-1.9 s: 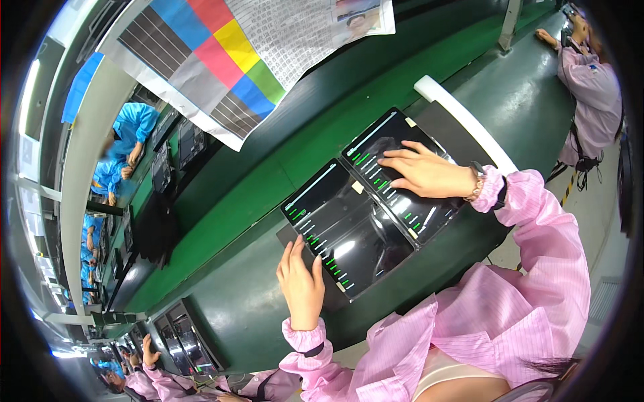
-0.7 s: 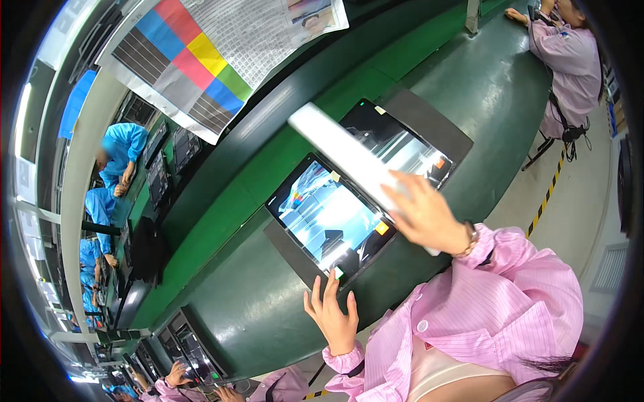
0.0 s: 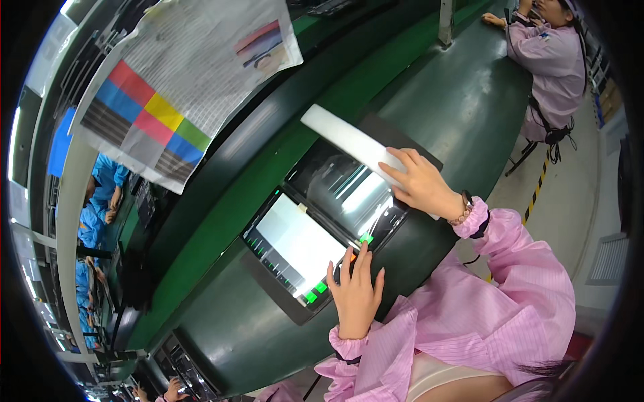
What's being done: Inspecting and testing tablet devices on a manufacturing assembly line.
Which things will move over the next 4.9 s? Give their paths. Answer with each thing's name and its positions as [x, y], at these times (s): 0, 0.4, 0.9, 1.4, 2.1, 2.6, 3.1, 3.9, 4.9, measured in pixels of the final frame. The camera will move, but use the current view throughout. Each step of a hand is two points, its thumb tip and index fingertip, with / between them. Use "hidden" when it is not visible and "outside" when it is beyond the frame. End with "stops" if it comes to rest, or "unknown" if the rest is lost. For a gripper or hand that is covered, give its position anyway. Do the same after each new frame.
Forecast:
white foam bar: [370, 153] [400, 102] [424, 118] stops
black tablet: [300, 248] [300, 248] [300, 248] [300, 248] [301, 248] [296, 253] [313, 282] [329, 268] [310, 257]
left hand: [376, 273]/[365, 259] [340, 275]/[325, 263] [279, 274]/[261, 261] [280, 279]/[260, 265] [282, 306]/[280, 288] [275, 288]/[280, 278] [300, 314]/[302, 294] [302, 303]/[307, 288] [295, 310]/[295, 285]
right hand: [396, 189]/[383, 165] [430, 145]/[422, 121] [386, 184]/[365, 167] [343, 189]/[320, 178] [348, 241]/[326, 218] [338, 235]/[324, 211] [326, 239]/[273, 205] [330, 231]/[297, 210] [342, 187]/[314, 215]

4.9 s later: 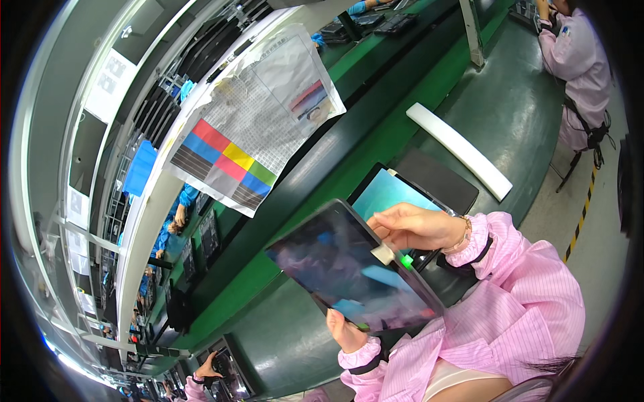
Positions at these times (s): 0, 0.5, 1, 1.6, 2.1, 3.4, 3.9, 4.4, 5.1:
black tablet: [352, 271] [289, 193] [285, 184] [301, 205] [297, 203] [298, 219] [300, 222] [342, 271] [333, 281]
left hand: [336, 316]/[340, 296] [313, 264]/[296, 244] [308, 255]/[297, 238] [262, 241]/[250, 232] [343, 292]/[291, 274] [338, 303]/[295, 292] [327, 309]/[289, 298] [314, 316]/[322, 302] [351, 288]/[340, 276]
right hand: [376, 215]/[356, 237] [314, 142]/[296, 156] [309, 134]/[289, 147] [336, 156]/[316, 168] [350, 157]/[324, 163] [343, 176]/[318, 185] [347, 178]/[324, 189] [344, 173]/[320, 196] [441, 200]/[433, 190]

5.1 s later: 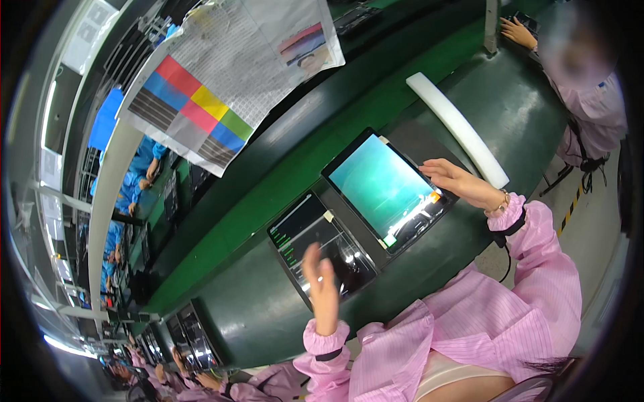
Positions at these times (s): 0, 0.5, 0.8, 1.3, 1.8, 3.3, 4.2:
black tablet: [384, 191] [393, 190] [384, 193] [367, 235] [330, 245] [266, 146] [300, 175]
left hand: [326, 263]/[315, 248] [352, 224]/[368, 220] [352, 219]/[359, 213] [325, 277]/[335, 265] [304, 287]/[308, 271] [277, 221]/[250, 198] [274, 245]/[232, 221]
right hand: [434, 179]/[425, 167] [442, 175]/[429, 163] [436, 176]/[423, 168] [406, 133]/[387, 117] [379, 176]/[358, 170] [305, 67]/[284, 87] [359, 105]/[337, 121]

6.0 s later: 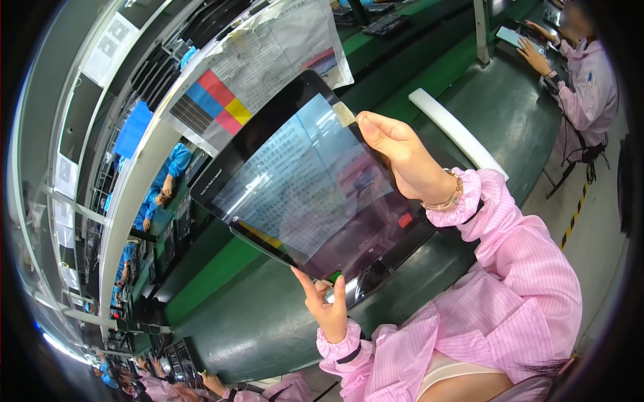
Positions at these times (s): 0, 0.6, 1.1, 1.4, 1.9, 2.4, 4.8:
black tablet: [357, 281] [357, 281] [357, 281] [357, 281] [357, 281] [185, 341] [172, 249]
black tablet: [307, 181] [316, 187] [397, 219] [399, 196] [369, 223] [252, 302] [188, 246]
dark gray foam tray: [415, 239] [415, 239] [415, 239] [415, 239] [402, 190] [264, 301] [200, 245]
left hand: [340, 279]/[290, 266] [321, 281]/[290, 264] [367, 260]/[376, 252] [379, 222]/[386, 218] [441, 276]/[450, 267] [410, 297]/[420, 299] [331, 194]/[341, 189]
right hand: [364, 120]/[339, 131] [372, 127]/[351, 146] [438, 89]/[417, 85] [453, 163]/[450, 155] [427, 200]/[425, 183] [289, 287]/[296, 277] [390, 180]/[238, 211]

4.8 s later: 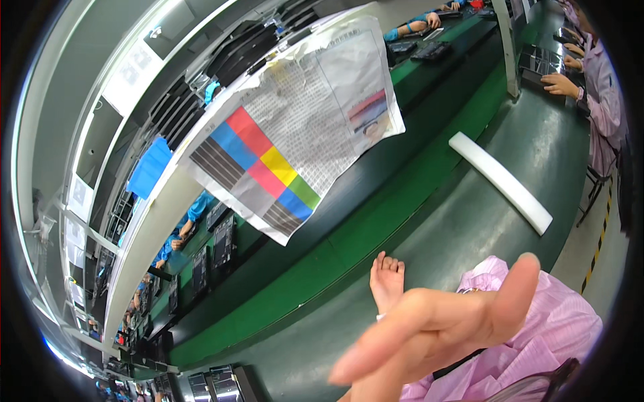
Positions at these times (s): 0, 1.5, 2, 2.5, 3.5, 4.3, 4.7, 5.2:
left hand: [374, 255]/[384, 249] [369, 265]/[374, 266] stops
right hand: [512, 271]/[305, 332] [377, 246]/[366, 253] stops

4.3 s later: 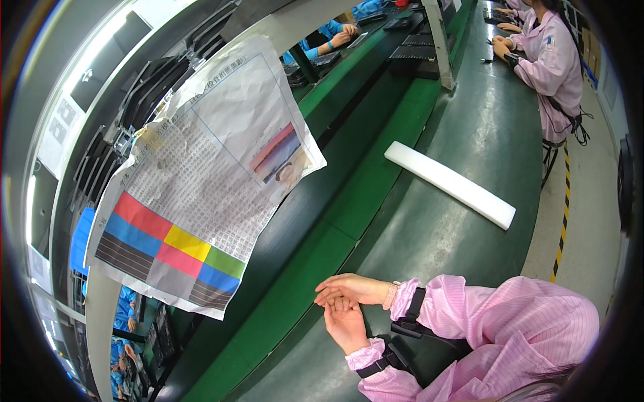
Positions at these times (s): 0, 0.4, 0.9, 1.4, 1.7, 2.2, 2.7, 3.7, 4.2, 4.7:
white foam bar: [452, 183] [452, 183] [452, 183] [452, 183] [452, 183] [452, 183] [452, 183] [470, 181] [483, 186] hidden
left hand: [325, 303]/[331, 302] [325, 304]/[331, 303] [325, 304]/[331, 303] [325, 304]/[331, 303] [325, 303]/[331, 303] [325, 303]/[331, 303] [325, 303]/[331, 302] [325, 299]/[330, 299] [378, 349]/[374, 342] [424, 370]/[410, 356]
right hand: [327, 284]/[318, 292] [326, 283]/[317, 291] [326, 283]/[316, 291] [327, 283]/[316, 290] [327, 283]/[318, 291] [327, 283]/[318, 291] [327, 283]/[318, 290] [475, 209]/[476, 188] [421, 119]/[416, 129] [417, 104]/[415, 105]

